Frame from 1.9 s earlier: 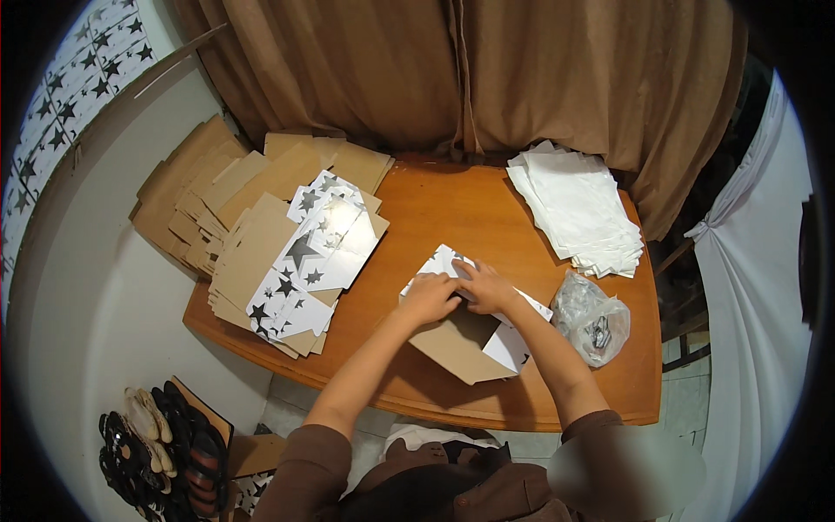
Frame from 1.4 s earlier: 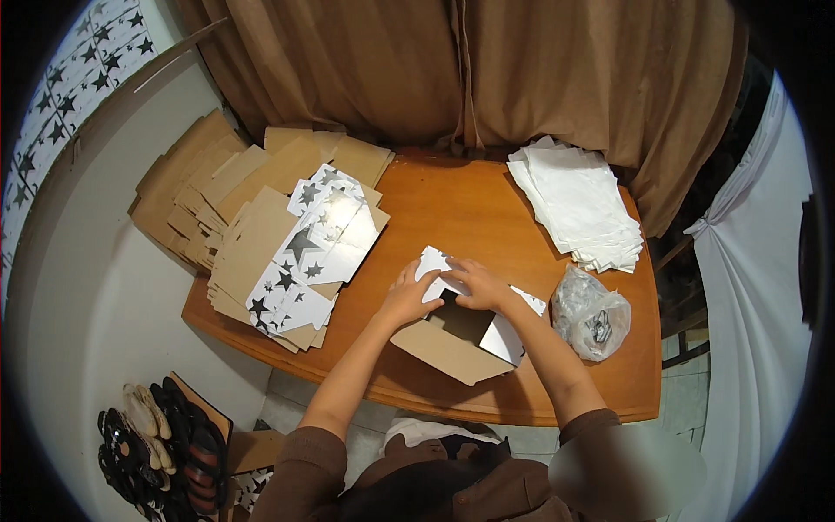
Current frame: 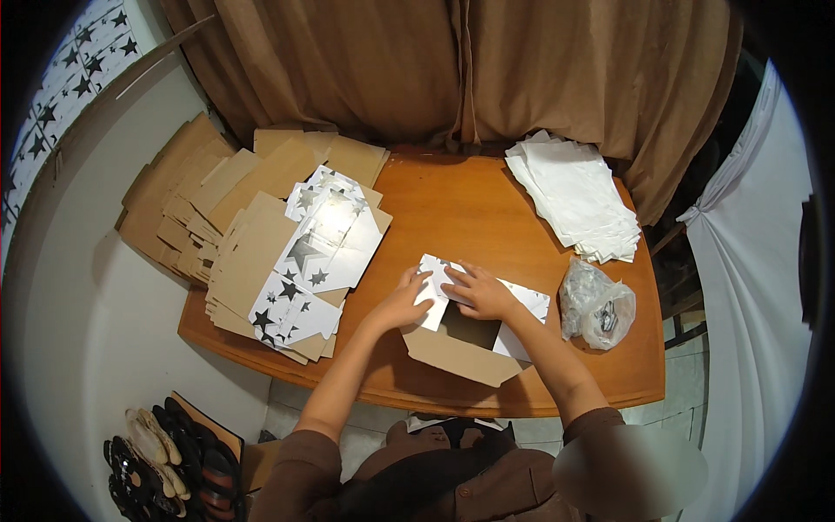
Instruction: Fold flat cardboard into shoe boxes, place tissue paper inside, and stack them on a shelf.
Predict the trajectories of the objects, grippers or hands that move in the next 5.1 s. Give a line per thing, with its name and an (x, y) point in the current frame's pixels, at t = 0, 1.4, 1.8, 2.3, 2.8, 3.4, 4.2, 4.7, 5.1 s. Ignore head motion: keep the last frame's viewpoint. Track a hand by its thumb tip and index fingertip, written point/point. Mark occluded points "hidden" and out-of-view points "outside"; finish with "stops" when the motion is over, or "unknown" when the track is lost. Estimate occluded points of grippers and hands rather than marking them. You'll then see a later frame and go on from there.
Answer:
star-patterned cardboard shoe box: (475, 320) (474, 316) (475, 314) (481, 248) (486, 278) (492, 269) (486, 295) (477, 306) (478, 301)
left hand: (426, 302)/(424, 270) (438, 346)/(442, 319) (428, 304)/(412, 274) (405, 225)/(409, 230) (424, 304)/(410, 280) (501, 310)/(470, 270) (424, 299)/(403, 281) (411, 245)/(404, 244) (405, 300)/(400, 300)
right hand: (461, 308)/(445, 287) (486, 358)/(491, 332) (540, 311)/(545, 300) (563, 268)/(555, 251) (545, 323)/(548, 311) (549, 271)/(556, 267) (555, 279)/(548, 274) (479, 348)/(460, 348) (438, 355)/(419, 353)

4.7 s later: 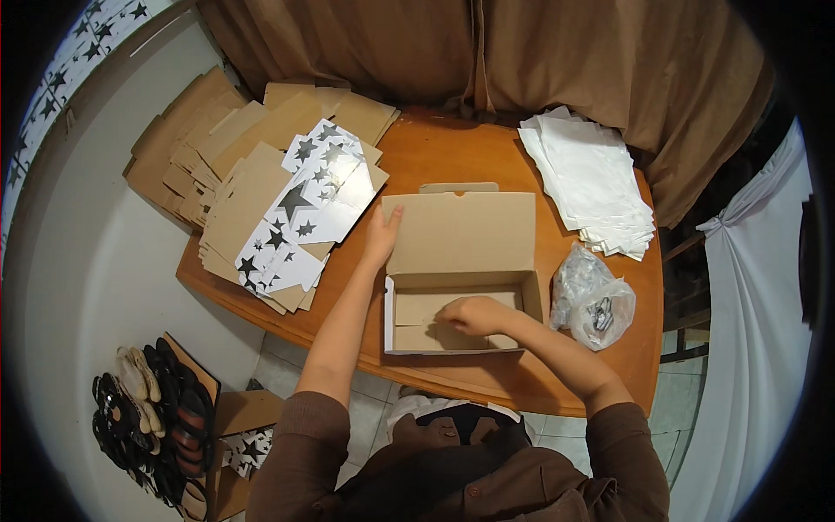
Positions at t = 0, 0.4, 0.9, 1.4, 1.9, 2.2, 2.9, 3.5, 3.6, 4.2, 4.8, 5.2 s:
star-patterned cardboard shoe box: (462, 278) (468, 274) (467, 273) (469, 273) (456, 274) (459, 274) (453, 273) (456, 271) (456, 272) (456, 273) (458, 259) (458, 260)
left hand: (399, 205)/(395, 203) (388, 261)/(386, 261) (394, 319)/(379, 323) (393, 317)/(380, 313) (532, 372)/(539, 343) (514, 356)/(512, 333) (516, 347)/(499, 347) (386, 349)/(388, 326) (368, 335)/(376, 317) (376, 324)/(387, 317) (421, 312)/(430, 296) (585, 254)/(587, 246)
right hand: (457, 324)/(438, 320) (418, 324)/(399, 319) (403, 271)/(400, 272) (400, 268)/(396, 268) (540, 318)/(532, 302) (529, 315)/(512, 303) (524, 301)/(519, 299) (500, 373)/(502, 359) (498, 374)/(496, 357) (501, 364)/(501, 361) (504, 351)/(504, 335) (591, 255)/(590, 250)

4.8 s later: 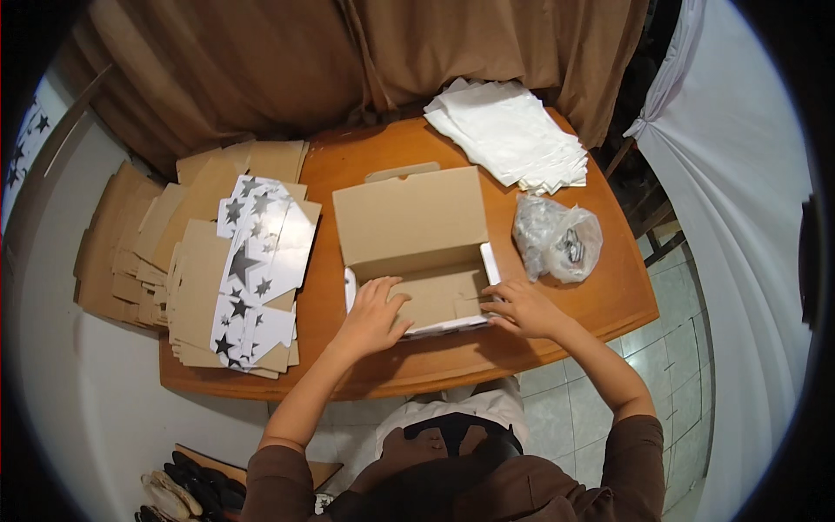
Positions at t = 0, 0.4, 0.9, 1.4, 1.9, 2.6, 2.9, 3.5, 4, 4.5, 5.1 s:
white tissue paper sheet: (505, 133) (505, 133) (506, 133) (507, 125) (492, 133) (364, 255) (398, 277) (416, 287) (424, 288) stops
left hand: (404, 319)/(406, 301) (532, 200)/(530, 193) (502, 185)/(497, 183) (506, 160)/(504, 158) (462, 114)/(463, 108) (416, 315)/(418, 307) (471, 324)/(471, 318) (414, 304)/(407, 262) (408, 323)/(411, 274) (409, 334)/(401, 282) (384, 315)/(386, 279)
right hand: (498, 320)/(490, 306) (537, 199)/(534, 195) (525, 178)/(523, 174) (527, 165)/(523, 156) (506, 123)/(503, 121) (450, 258)/(440, 259) (494, 263)/(486, 267) (427, 276)/(414, 244) (429, 316)/(413, 284) (463, 316)/(435, 283) (468, 303)/(460, 275)

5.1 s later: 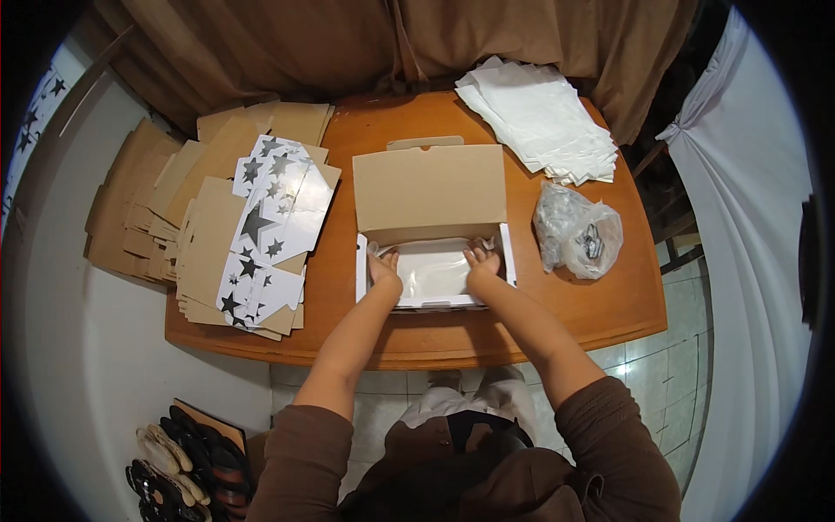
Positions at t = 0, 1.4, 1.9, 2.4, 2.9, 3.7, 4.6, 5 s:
star-patterned cardboard shoe box: (433, 231) (433, 231) (433, 231) (430, 234) (438, 234) (432, 240) (436, 268) (436, 259)
left hand: (389, 289)/(394, 253) (571, 265)/(573, 253) (417, 278)/(417, 266) (363, 297)/(355, 293) (365, 305)/(367, 307) (381, 259)/(376, 233) (378, 260)/(391, 249) (388, 258)/(397, 249)
right hand: (474, 284)/(470, 256) (576, 225)/(574, 226) (449, 256)/(447, 260) (364, 242)/(360, 243) (365, 249)/(375, 245) (447, 163)/(441, 153) (517, 312)/(509, 301) (518, 305)/(504, 298)

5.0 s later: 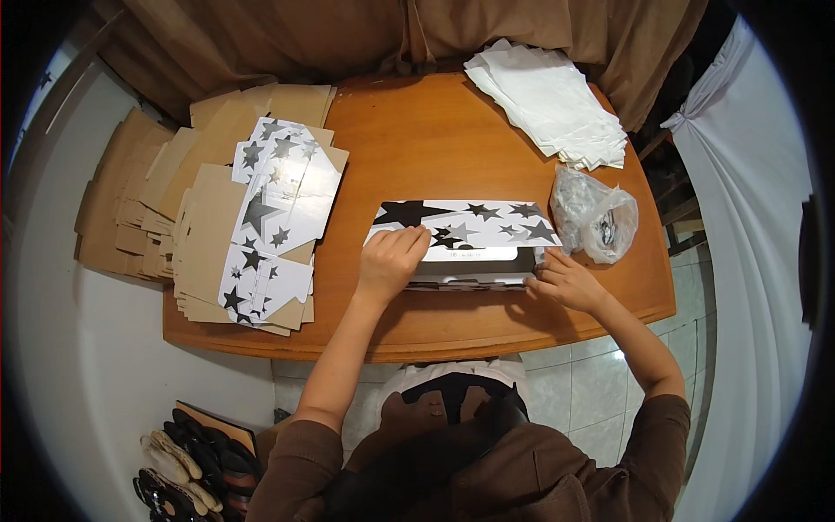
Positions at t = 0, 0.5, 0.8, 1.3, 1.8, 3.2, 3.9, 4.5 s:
left hand: (415, 241)/(426, 231) (415, 245)/(426, 237) (418, 254)/(427, 242) (423, 259)/(436, 243) (426, 267)/(440, 249) (431, 286)/(432, 278) (455, 297)/(452, 289) (453, 293)/(455, 285)
right hand: (544, 291)/(531, 283) (477, 302)/(466, 286) (479, 310)/(466, 297) (493, 281)/(486, 254) (495, 273)/(487, 249) (498, 288)/(491, 273) (478, 297)/(479, 288) (482, 295)/(477, 285)

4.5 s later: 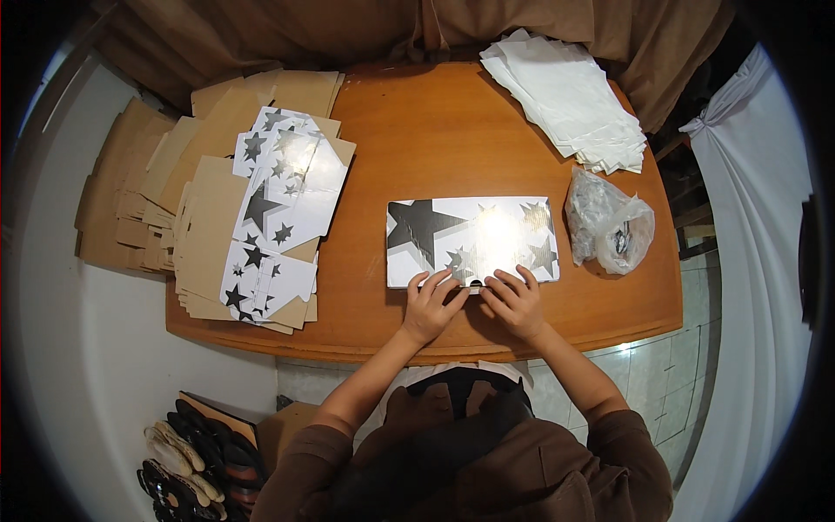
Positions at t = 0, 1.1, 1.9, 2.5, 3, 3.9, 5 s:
star-patterned cardboard shoe box: (471, 243) (468, 240) (464, 222) (481, 219) (478, 215) (341, 460) hidden
left hand: (461, 298)/(463, 291) (481, 289)/(479, 253) (420, 302)/(413, 263) (439, 283)/(424, 234) (442, 274)/(474, 247) (386, 473)/(384, 487) unknown
right hand: (490, 302)/(486, 292) (503, 207)/(504, 194) (514, 273)/(517, 250) (515, 267)/(543, 216) (516, 260)/(502, 239) (418, 425)/(403, 469) unknown

